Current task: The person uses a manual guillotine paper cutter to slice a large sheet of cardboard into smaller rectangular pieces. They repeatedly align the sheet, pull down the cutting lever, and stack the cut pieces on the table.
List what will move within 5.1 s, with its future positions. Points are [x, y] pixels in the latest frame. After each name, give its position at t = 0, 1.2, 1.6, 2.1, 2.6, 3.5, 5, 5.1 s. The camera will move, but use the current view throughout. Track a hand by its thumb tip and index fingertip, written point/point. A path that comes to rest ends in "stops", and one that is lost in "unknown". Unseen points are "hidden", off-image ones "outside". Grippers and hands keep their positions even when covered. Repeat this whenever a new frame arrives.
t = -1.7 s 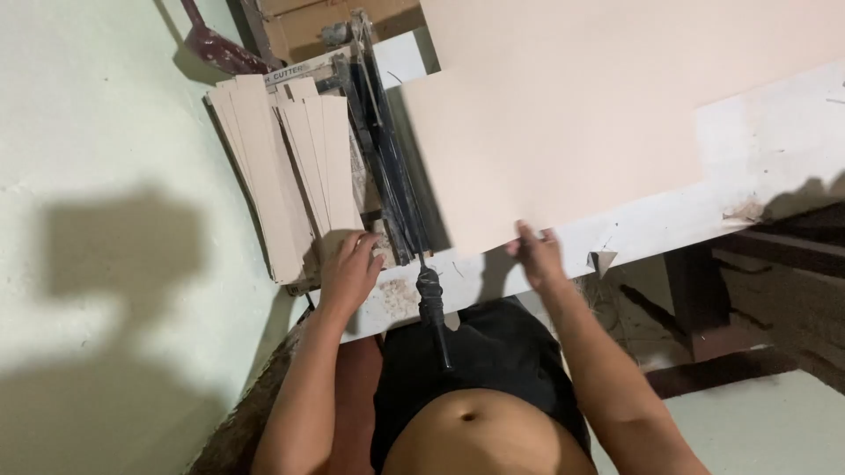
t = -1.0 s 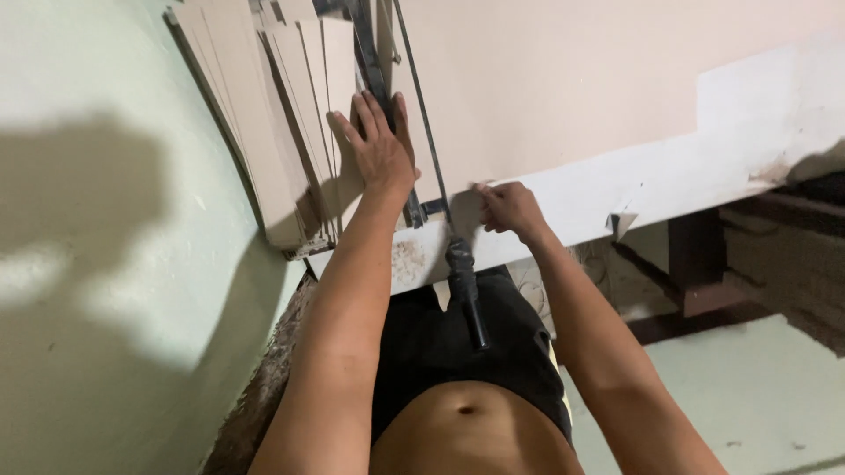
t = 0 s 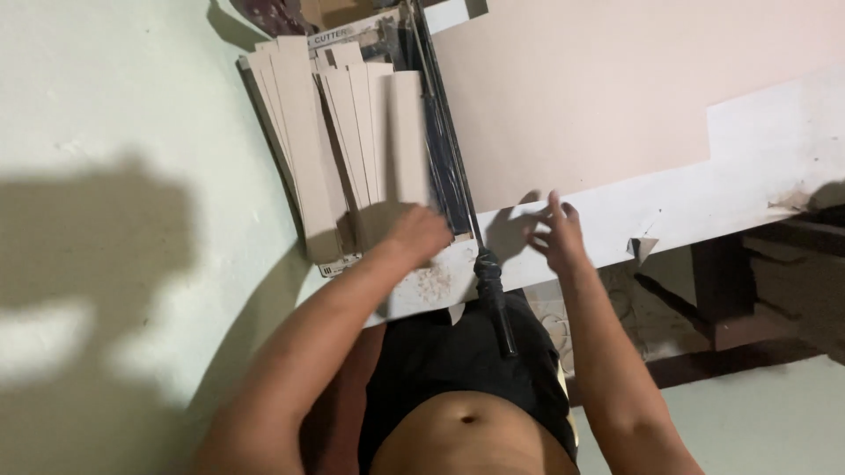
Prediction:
beige cardboard sheet: [574, 99] [574, 99] [574, 99] [568, 104] [546, 114] stops
cardboard strip: hidden [438, 123] [429, 153] [383, 152] hidden hidden hidden hidden
left hand: [427, 247]/[427, 252] [447, 196]/[438, 136] [454, 247]/[461, 249] [405, 225]/[412, 216] [446, 202]/[425, 153] [466, 203]/[468, 217] [447, 201]/[456, 165] [446, 185]/[445, 183]
right hand: [554, 186]/[565, 203] [474, 297]/[495, 252] [476, 209]/[470, 172] [571, 184]/[566, 197] [532, 201]/[530, 206] [514, 242]/[514, 244] [490, 309]/[508, 263] [516, 272]/[518, 254]

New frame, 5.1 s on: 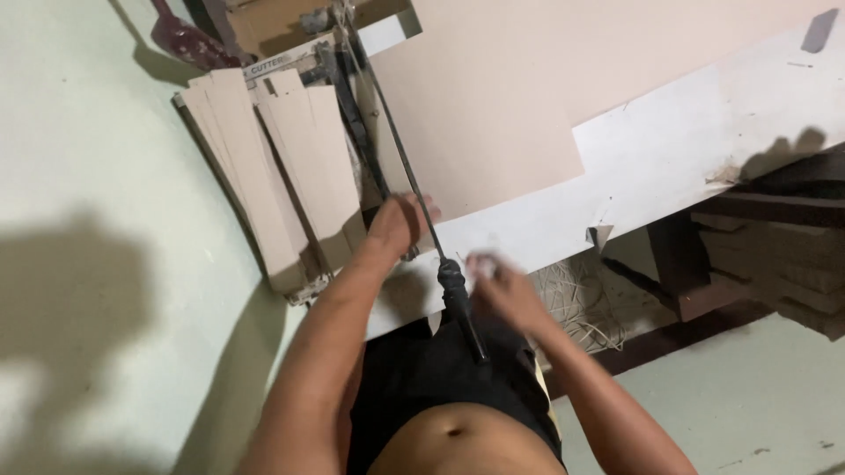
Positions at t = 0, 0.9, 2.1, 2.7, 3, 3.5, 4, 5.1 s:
beige cardboard sheet: [475, 116] [451, 122] [462, 135] [446, 134] [459, 123] [459, 123] [436, 137] [439, 128]
cardboard strip: hidden hidden hidden hidden [389, 138] [384, 165] hidden hidden
left hand: [400, 195]/[399, 194] [404, 212]/[375, 158] [360, 236]/[370, 225] [403, 212]/[374, 156] [403, 210]/[378, 149] [418, 239]/[419, 235] [390, 219]/[384, 186] [452, 210]/[429, 206]
right hand: [473, 274]/[475, 256] [465, 211]/[467, 228] [491, 210]/[491, 223] [451, 244]/[460, 227] [445, 286]/[450, 244] [484, 226]/[493, 223] [471, 213]/[472, 220] [463, 267]/[471, 250]

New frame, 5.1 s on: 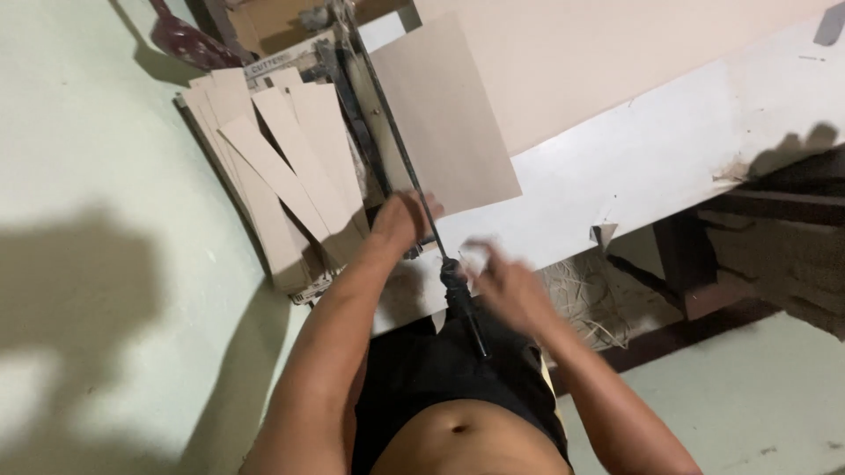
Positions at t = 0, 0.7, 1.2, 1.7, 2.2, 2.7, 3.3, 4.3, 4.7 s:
beige cardboard sheet: [445, 121] [462, 160] [432, 137] [432, 145] [432, 138] [437, 131] [444, 128] [418, 144] [421, 137]
left hand: [458, 205]/[434, 202] [368, 217]/[306, 187] [367, 188]/[310, 155] [338, 183]/[286, 161] [403, 196]/[384, 154] [414, 214]/[384, 157] [417, 210]/[411, 170] [421, 217]/[389, 157] [414, 216]/[386, 153]
right hand: [468, 264]/[476, 247] [524, 227]/[531, 201] [490, 203]/[496, 175] [499, 205]/[497, 179] [496, 197]/[494, 169] [467, 263]/[483, 205] [452, 314]/[468, 254] [473, 202]/[473, 176] [455, 257]/[469, 213]

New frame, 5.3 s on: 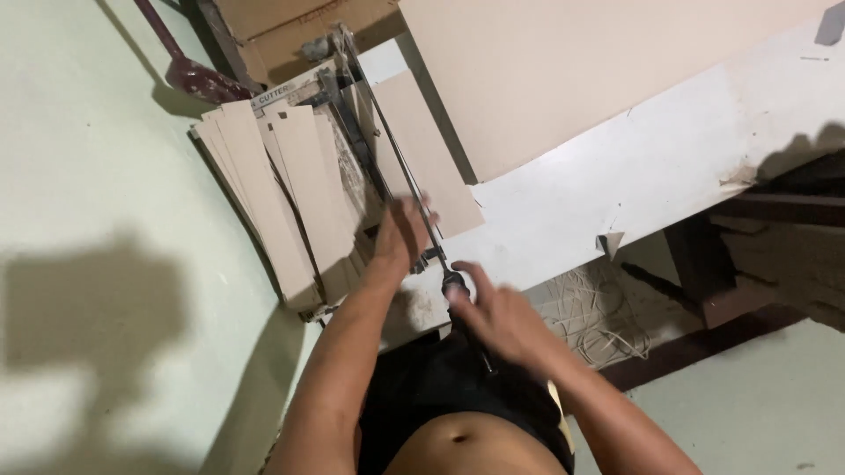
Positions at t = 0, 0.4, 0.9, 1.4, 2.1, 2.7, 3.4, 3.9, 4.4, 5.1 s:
beige cardboard sheet: [426, 156] [422, 154] [407, 166] [405, 160] [415, 152] [415, 145] [391, 167] [398, 168] [393, 171] [337, 189]
cardboard strip: [389, 165] [327, 191] [316, 178] hidden hidden hidden hidden hidden hidden hidden
cardboard strip: hidden hidden hidden hidden [387, 161] [332, 202] [315, 187] hidden hidden hidden
left hand: [429, 245]/[413, 211] [365, 284]/[371, 282] [398, 239]/[391, 216] [413, 230]/[382, 175] [414, 232]/[385, 176] [388, 287]/[393, 289] [403, 235]/[394, 203] [413, 230]/[385, 179] [418, 228]/[392, 184] [365, 292]/[370, 281]
right hand: [451, 298]/[457, 264] [463, 227]/[476, 214] [448, 227]/[450, 206] [448, 253]/[455, 220] [452, 297]/[456, 261] [444, 226]/[462, 208] [436, 222]/[426, 216] [447, 301]/[464, 250] [447, 327]/[467, 273] [539, 323]/[545, 305]

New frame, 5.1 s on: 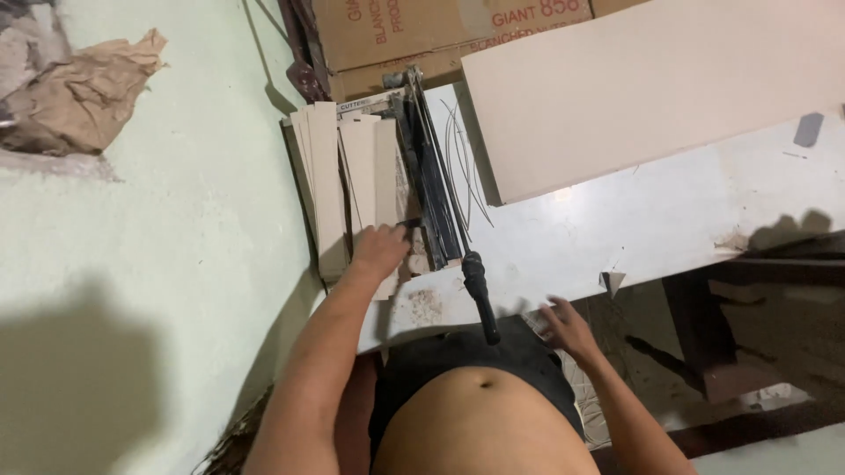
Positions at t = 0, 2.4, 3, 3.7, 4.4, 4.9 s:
beige cardboard sheet: [385, 174] [384, 192] [384, 192] [384, 192] hidden hidden
bundle of cardboard strips: [363, 185] [363, 185] [363, 185] [372, 184] [380, 187] [382, 209]
thin cardboard trimmings: [462, 165] [674, 335] hidden hidden hidden hidden
left hand: [392, 261]/[398, 254] [400, 430]/[394, 418] [426, 412]/[415, 406] [394, 235]/[364, 216] [358, 205]/[337, 198] [375, 234]/[341, 213]
right hand: [539, 306]/[546, 300] [677, 391]/[676, 382] [667, 276]/[676, 258] [397, 211]/[407, 196] [370, 197]/[370, 182] [346, 213]/[366, 200]

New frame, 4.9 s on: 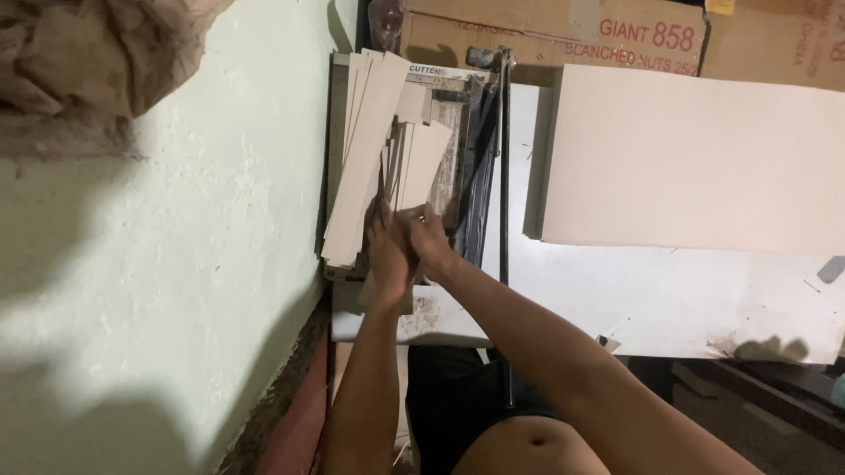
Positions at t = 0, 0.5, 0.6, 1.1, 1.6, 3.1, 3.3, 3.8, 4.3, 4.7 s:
bundle of cardboard strips: [413, 191] [404, 217] [404, 222] [408, 225] [410, 251] [418, 183] [435, 181] [428, 174] [408, 168] [375, 161]
left hand: [413, 235]/[385, 199] [413, 288]/[376, 264] [409, 301]/[370, 284] [406, 304]/[366, 295] [409, 303]/[364, 289] [420, 255]/[390, 227] [425, 263]/[408, 234] [433, 247]/[408, 213] [405, 241]/[376, 209] [375, 178]/[335, 149]
right hand: [402, 214]/[421, 198] [412, 212]/[430, 188] [425, 172]/[436, 146] [417, 120]/[412, 90] [426, 210]/[414, 150] [392, 221]/[427, 218] [398, 223]/[433, 215] [417, 210]/[442, 195] [431, 173]/[434, 171] [382, 168]/[392, 159]

